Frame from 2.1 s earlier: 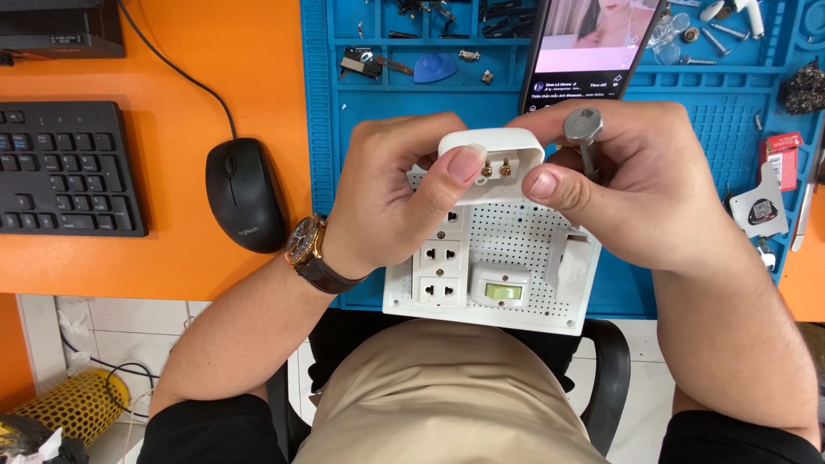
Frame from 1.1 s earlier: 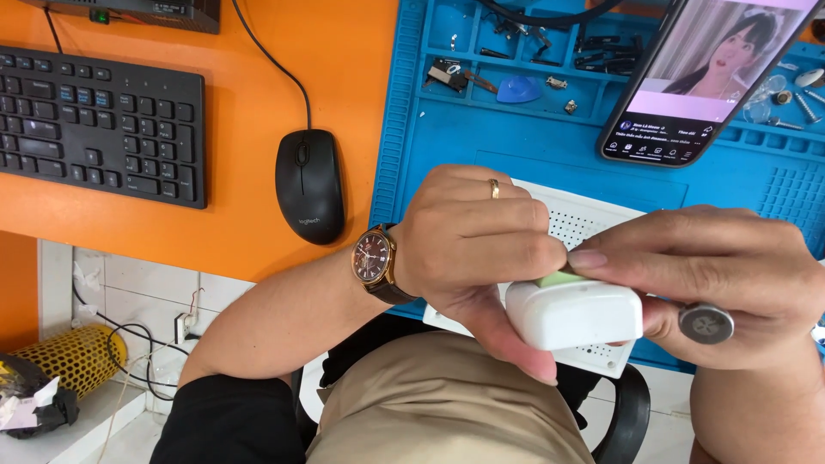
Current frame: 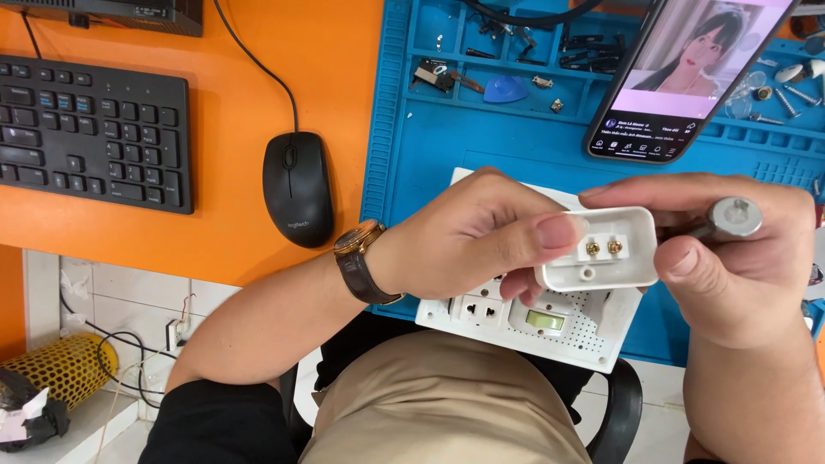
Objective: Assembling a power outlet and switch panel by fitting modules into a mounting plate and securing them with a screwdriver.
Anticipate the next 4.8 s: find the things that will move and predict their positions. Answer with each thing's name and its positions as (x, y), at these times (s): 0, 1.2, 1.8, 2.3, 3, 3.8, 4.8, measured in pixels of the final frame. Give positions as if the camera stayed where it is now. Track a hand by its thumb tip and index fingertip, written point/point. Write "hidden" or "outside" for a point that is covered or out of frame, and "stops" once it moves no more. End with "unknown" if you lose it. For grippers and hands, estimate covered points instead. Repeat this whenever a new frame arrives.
white switch module with green rocker: (597, 249) (601, 283) (590, 262) (589, 273) (592, 312) (594, 328) (597, 321)
metal screwdriver: (715, 224) (716, 251) (697, 235) (722, 263) (787, 282) (776, 89) (735, 99)
left hand: (566, 231)/(553, 287) (573, 281)/(546, 308) (566, 250)/(528, 269) (592, 303)/(568, 253) (576, 327)/(576, 262) (586, 336)/(573, 283) (591, 338)/(572, 279)
right hand: (668, 253)/(611, 195) (669, 303)/(600, 232) (643, 286)/(599, 218) (636, 324)/(613, 228) (700, 326)/(657, 235) (705, 104)/(757, 108) (689, 106)/(750, 138)

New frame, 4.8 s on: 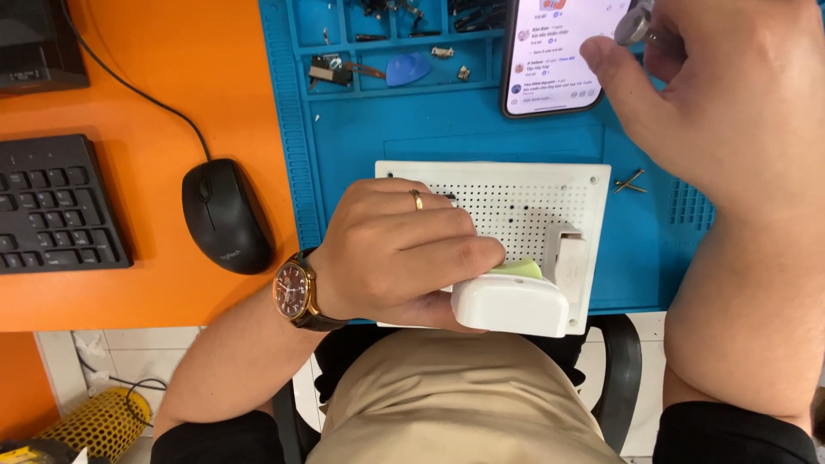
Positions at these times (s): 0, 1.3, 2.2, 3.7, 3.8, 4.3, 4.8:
right hand: (598, 43)/(665, 64) (621, 20)/(669, 51) (640, 15)/(665, 37) (650, 10)/(668, 43) (656, 10)/(673, 48) (591, 51)/(678, 72) outside/(713, 55)

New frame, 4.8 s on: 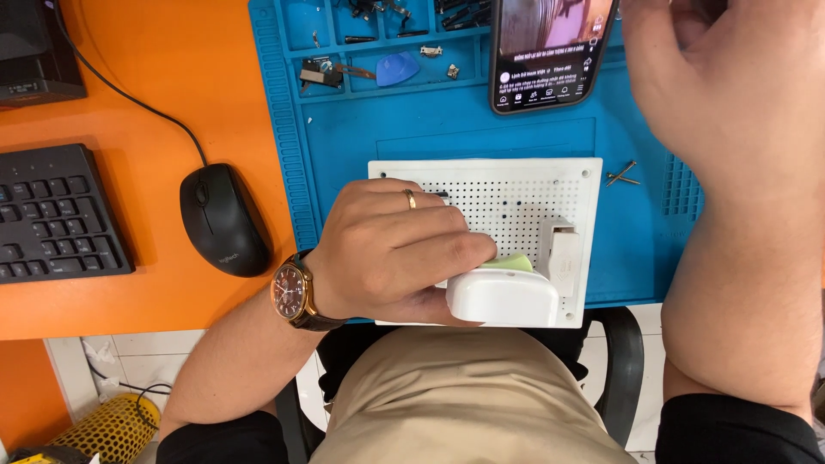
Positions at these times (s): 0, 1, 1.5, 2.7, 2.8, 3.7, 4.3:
white switch module with green rocker: (503, 293) (508, 294) (511, 249) (513, 252) (512, 252) (510, 243) (508, 240)
left hand: (500, 316)/(480, 254) (493, 303)/(504, 246) (500, 278)/(513, 197) (505, 278)/(519, 204) (504, 282)/(520, 206) (502, 236)/(520, 204) (479, 217)/(520, 196)
right hand: outside/(702, 44) outside/(681, 29) outside/(660, 11) outside/(686, 23) outside/(692, 27) outside/(664, 7) outside/(658, 6)

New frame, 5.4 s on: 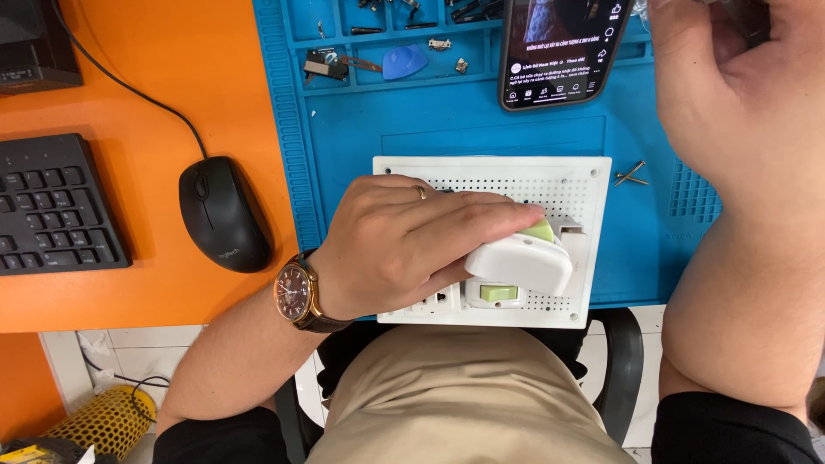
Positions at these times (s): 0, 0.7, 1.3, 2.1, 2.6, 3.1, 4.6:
left hand: (503, 236)/(526, 211) (511, 248)/(528, 212) (509, 241)/(528, 206) (515, 242)/(533, 209) (512, 242)/(530, 211) (510, 253)/(531, 220) (517, 253)/(532, 219)
right hand: outside/(674, 4) outside outside outside (605, 18)/(661, 32) outside outside

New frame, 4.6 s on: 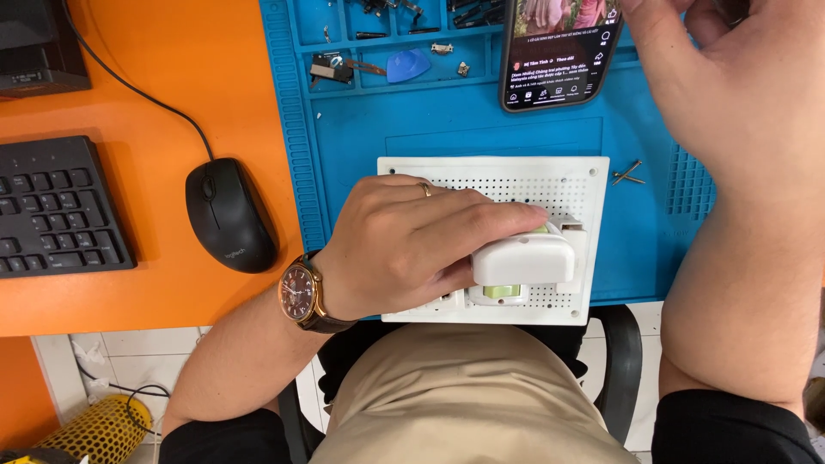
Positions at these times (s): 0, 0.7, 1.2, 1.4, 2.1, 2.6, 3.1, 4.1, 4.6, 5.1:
white switch module with green rocker: (523, 255) (522, 254) (524, 258) (524, 259) (524, 255) (524, 256) (523, 255) (520, 254) (521, 247) (519, 219)
left hand: (517, 248)/(532, 214) (502, 230)/(515, 218) (511, 249)/(518, 225) (508, 244)/(517, 225) (504, 236)/(520, 220) (505, 237)/(521, 220) (498, 236)/(521, 221) (499, 237)/(518, 221) (512, 244)/(522, 212) (537, 251)/(533, 189)
right hand: outside/(668, 1) outside/(676, 11) outside/(650, 9) (613, 4)/(654, 17) (610, 7)/(651, 21) (613, 7)/(652, 28) outside/(666, 26) outside/(747, 63) outside/(748, 37) unknown

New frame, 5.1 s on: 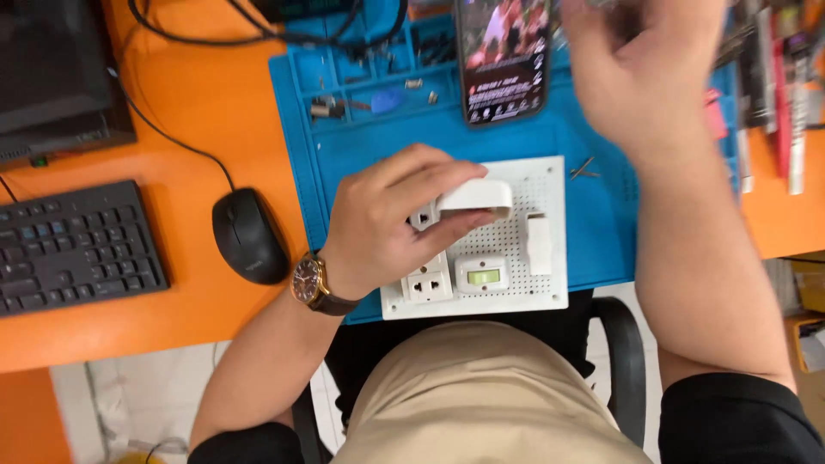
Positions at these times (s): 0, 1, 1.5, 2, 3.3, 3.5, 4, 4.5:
white switch module with green rocker: (474, 198) (509, 263) (503, 273) (485, 234) (480, 225) stops
metal screwdriver: hidden (582, 286) (572, 291) (607, 246) (539, 258) (539, 255) stops
left hand: (492, 223)/(482, 173) (478, 298)/(477, 233) (480, 327)/(475, 242) (483, 269)/(490, 205) (472, 251)/(488, 206) stops

